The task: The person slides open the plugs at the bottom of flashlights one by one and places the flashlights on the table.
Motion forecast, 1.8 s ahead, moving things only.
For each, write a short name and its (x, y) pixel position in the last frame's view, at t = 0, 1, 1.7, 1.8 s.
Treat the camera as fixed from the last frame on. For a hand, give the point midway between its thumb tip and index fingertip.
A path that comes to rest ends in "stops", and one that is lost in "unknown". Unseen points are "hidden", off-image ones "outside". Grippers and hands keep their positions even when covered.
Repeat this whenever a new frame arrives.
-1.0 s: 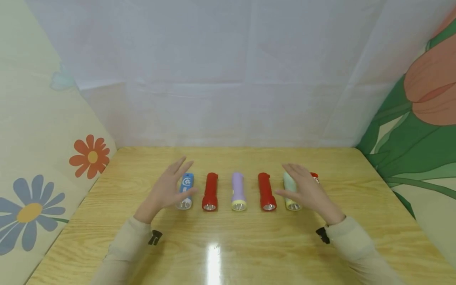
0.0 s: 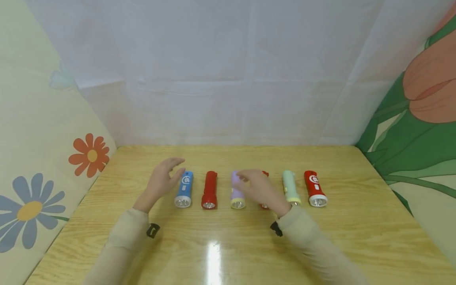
right hand: (236, 180) (202, 194) (190, 200) (185, 199)

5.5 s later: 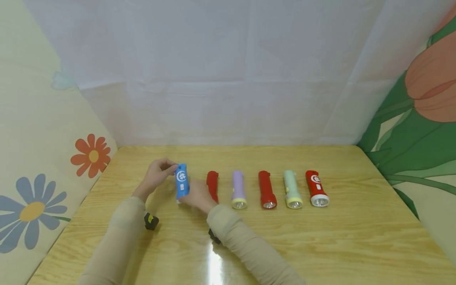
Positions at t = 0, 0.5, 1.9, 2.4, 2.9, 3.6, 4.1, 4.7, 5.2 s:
left hand: (177, 167) (177, 167) (178, 173) (177, 177) (177, 182) (173, 176) (175, 178) stops

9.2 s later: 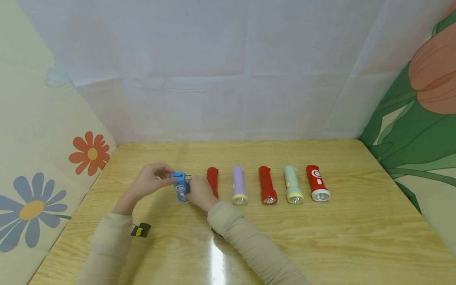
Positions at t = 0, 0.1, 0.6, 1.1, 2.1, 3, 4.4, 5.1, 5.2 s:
left hand: (176, 179) (176, 180) (176, 180) (176, 176) (177, 169) (180, 165) (183, 168) stops

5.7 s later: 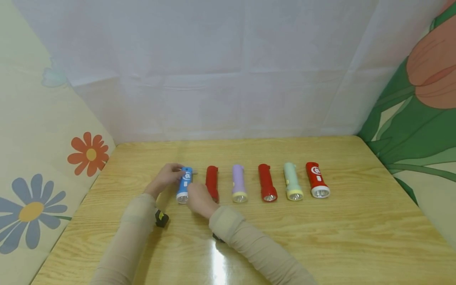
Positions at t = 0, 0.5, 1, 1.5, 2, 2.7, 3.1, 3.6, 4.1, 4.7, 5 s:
left hand: (185, 171) (185, 170) (182, 169) (179, 165) (184, 165) (195, 164) (201, 164) (205, 163) (207, 166) stops
right hand: (190, 198) (190, 198) (189, 195) (194, 193) (204, 196) (212, 195) (214, 200) stops

